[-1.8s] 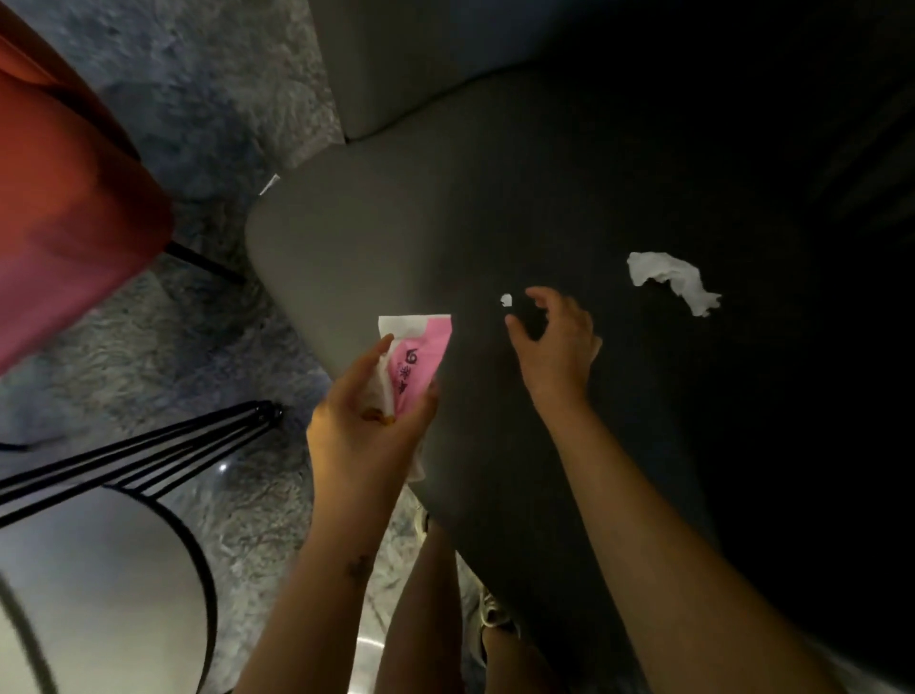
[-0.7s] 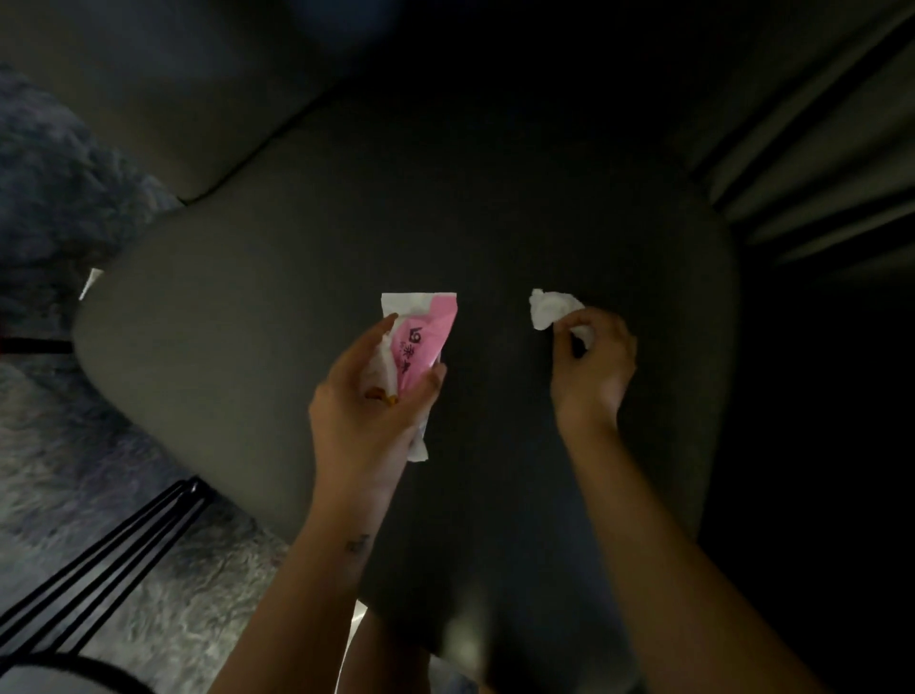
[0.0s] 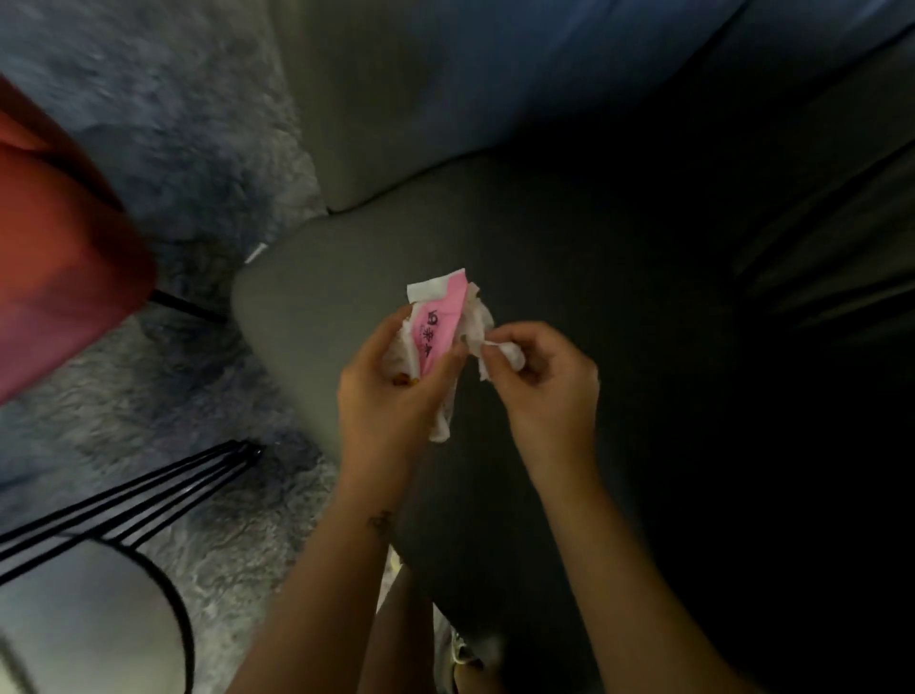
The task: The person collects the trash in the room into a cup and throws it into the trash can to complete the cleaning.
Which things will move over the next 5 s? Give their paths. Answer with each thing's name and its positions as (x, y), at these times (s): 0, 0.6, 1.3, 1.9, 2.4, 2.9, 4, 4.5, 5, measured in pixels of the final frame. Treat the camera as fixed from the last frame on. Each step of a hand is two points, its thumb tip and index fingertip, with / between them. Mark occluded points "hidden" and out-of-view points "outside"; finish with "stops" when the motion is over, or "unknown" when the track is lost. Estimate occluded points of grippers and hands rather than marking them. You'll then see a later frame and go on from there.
pink and white wrapper with tissues: (433, 329) outside hidden outside outside outside outside outside outside
crumpled white tissue: (486, 338) outside hidden outside outside outside hidden hidden hidden
left hand: (463, 345)/(436, 310) outside unknown
right hand: (478, 348)/(481, 336) outside unknown

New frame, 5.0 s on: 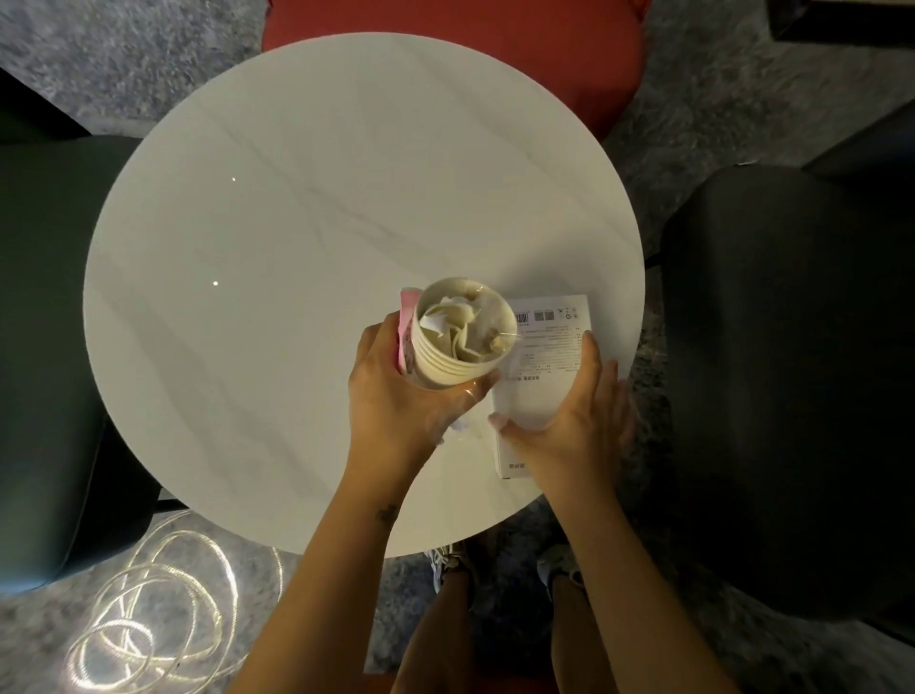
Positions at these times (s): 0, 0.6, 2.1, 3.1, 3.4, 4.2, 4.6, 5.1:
pink and white wrapper with tissues: (407, 329) (523, 214) hidden hidden hidden outside outside outside
stack of paper cups stuffed with trash: (463, 332) (625, 221) hidden hidden hidden outside outside outside
flat white box: (543, 384) (721, 311) hidden hidden hidden outside outside outside
left hand: (506, 370)/(439, 310) (649, 277)/(560, 201) unknown
right hand: (489, 411)/(586, 335) (606, 329)/(772, 240) unknown

